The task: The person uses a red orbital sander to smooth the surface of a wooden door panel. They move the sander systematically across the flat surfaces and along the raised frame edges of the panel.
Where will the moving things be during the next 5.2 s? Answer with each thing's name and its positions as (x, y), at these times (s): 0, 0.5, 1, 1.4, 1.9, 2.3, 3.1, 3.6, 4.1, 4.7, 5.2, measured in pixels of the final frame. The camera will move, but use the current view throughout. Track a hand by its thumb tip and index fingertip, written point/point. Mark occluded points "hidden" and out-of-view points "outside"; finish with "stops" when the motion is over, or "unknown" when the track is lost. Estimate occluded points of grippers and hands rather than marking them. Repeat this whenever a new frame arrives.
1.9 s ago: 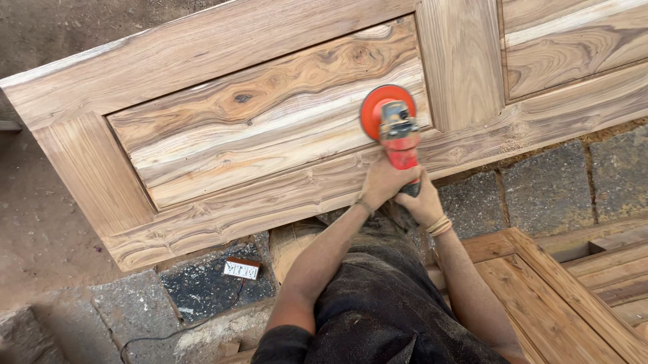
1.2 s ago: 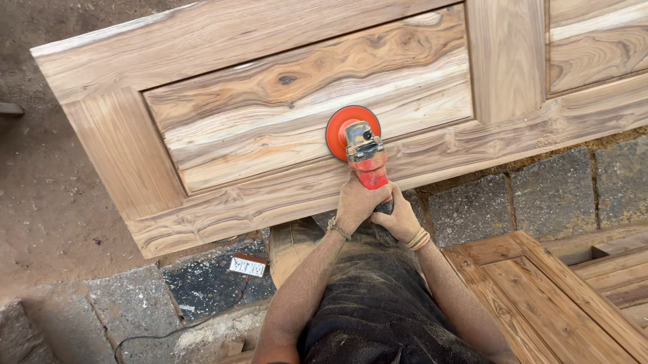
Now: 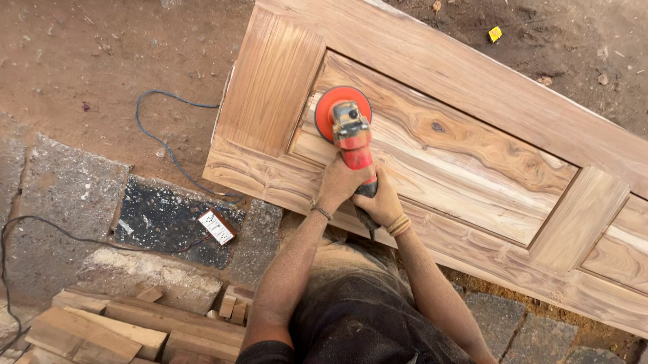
red orbital sander: (351, 132) (356, 137) (413, 165) (477, 188) (549, 223) (475, 178) (381, 124) (356, 111) (388, 129) (456, 162) (514, 189)
left hand: (375, 169)/(351, 156) (380, 171)/(355, 161) (435, 201)/(410, 184) (489, 228)/(462, 209) (549, 259)/(526, 241) (481, 219)/(460, 198) (399, 163)/(380, 149) (379, 147)/(353, 136) (413, 166)/(386, 154) (473, 200)/(441, 185) (527, 230)/(494, 212)
right hand: (352, 195)/(366, 170) (358, 199)/(372, 172) (407, 224)/(425, 198) (458, 243)/(477, 225) (517, 262)/(530, 248) (448, 228)/(461, 214) (371, 189)/(387, 166) (356, 174)/(369, 147) (387, 194)/(407, 166) (445, 222)/(460, 200) (495, 245)/(510, 228)

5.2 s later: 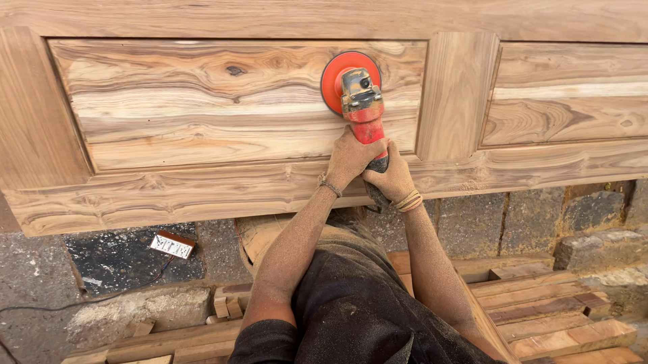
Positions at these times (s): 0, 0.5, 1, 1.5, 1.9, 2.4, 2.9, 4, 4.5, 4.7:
red orbital sander: (361, 103) (443, 105) (315, 99) (121, 90) (151, 68) (141, 89) (112, 84) (131, 65) (215, 76) (247, 81)
left hand: (385, 143)/(358, 135) (455, 147)/(426, 127) (341, 139)/(316, 126) (157, 116)/(153, 116) (188, 103)/(177, 103) (173, 118)/(161, 115) (153, 108)/(145, 112) (178, 92)/(167, 95) (254, 108)/(235, 108) (285, 112)/(262, 112)
right hand: (362, 172)/(378, 146) (421, 164)/(434, 147) (319, 168)/(330, 141) (168, 157)/(172, 119) (182, 147)/(192, 112) (177, 160)/(186, 124) (167, 153)/(171, 118) (174, 139)/(174, 94) (247, 150)/(257, 114) (272, 152)/(283, 114)

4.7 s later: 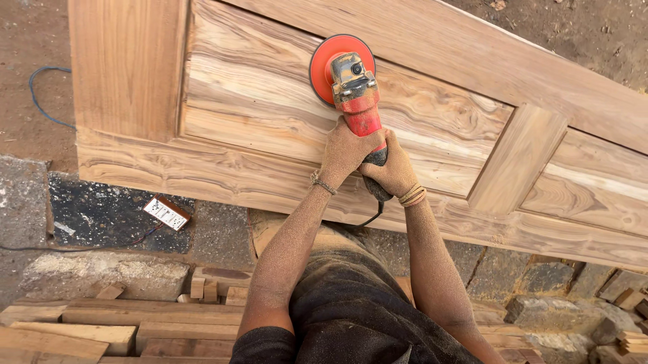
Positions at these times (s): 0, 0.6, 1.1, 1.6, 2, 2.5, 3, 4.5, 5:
red orbital sander: (354, 92) (431, 118) (486, 138) (492, 148) (376, 118) (259, 104) (463, 136) (208, 183) (232, 227)
left hand: (384, 132)/(352, 122) (452, 160)/(418, 144) (496, 179)/(463, 160) (497, 190)/(467, 166) (392, 162)/(364, 141) (296, 136)/(286, 132) (472, 176)/(445, 157) (237, 222)/(225, 204) (242, 296)/(229, 250)
right hand: (357, 165)/(375, 132) (420, 184)/(437, 158) (468, 196)/(481, 177) (462, 199)/(475, 185) (362, 186)/(376, 161) (289, 176)/(301, 134) (440, 193)/(457, 174) (224, 251)/(241, 211) (233, 284)/(259, 239)

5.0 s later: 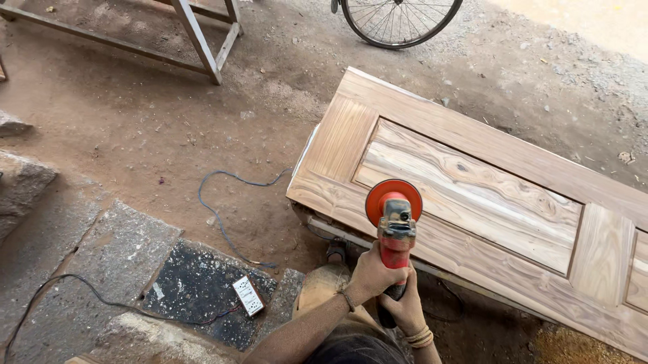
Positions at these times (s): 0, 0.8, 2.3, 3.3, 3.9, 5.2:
red orbital sander: (396, 231) (398, 256) (362, 128) (346, 162) (378, 167) (337, 68)
left hand: (408, 273)/(390, 249) (389, 300)/(381, 270) (346, 146)/(339, 141) (326, 176)/(324, 170) (347, 176)/(353, 171) (320, 79)/(326, 76)
right hand: (380, 290)/(401, 259) (358, 301)/(383, 287) (319, 141)/(342, 147) (301, 171)/(323, 177) (318, 168)/(344, 181) (292, 74)/(327, 88)

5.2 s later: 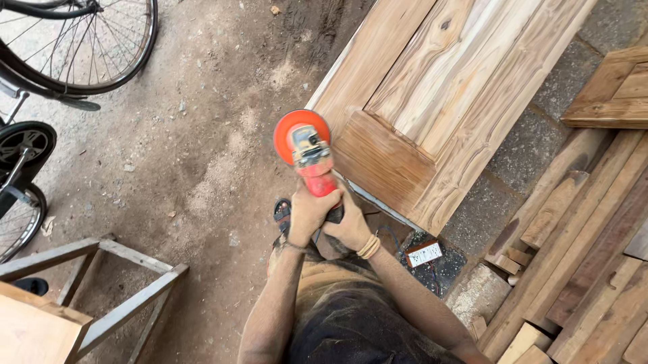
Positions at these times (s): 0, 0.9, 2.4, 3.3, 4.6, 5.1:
red orbital sander: (312, 159) (378, 149) (431, 200) (404, 183) (329, 151) (403, 203)
left hand: (339, 189)/(316, 174) (398, 180)/(374, 170) (439, 237)/(411, 217) (421, 217)/(397, 203) (347, 183)/(327, 174) (417, 240)/(391, 223)
right hand: (318, 222)/(337, 177) (378, 204)/(397, 169) (406, 254)/(425, 230) (393, 238)/(415, 207) (322, 208)/(342, 179) (384, 256)/(404, 236)

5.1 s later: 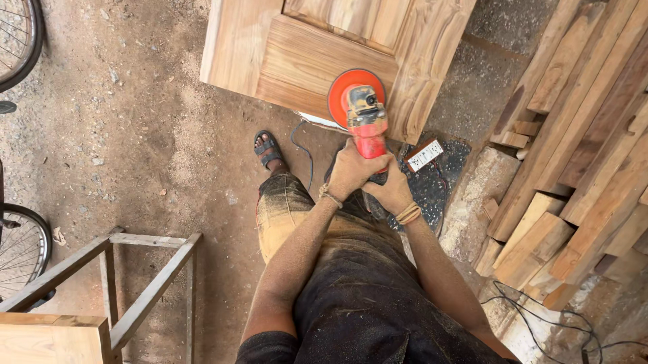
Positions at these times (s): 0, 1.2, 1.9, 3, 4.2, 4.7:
red orbital sander: (367, 119) (278, 100) (407, 144) (368, 120) (343, 125) (298, 111)
left hand: (389, 158)/(360, 145) (310, 136)/(288, 128) (415, 188)/(386, 170) (383, 162)/(353, 148) (366, 163)/(336, 153) (331, 144)/(305, 136)
right hand: (359, 183)/(378, 155) (290, 169)/(306, 136) (384, 200)/(400, 180) (357, 181)/(370, 158) (344, 189)/(358, 160) (312, 179)/(325, 142)

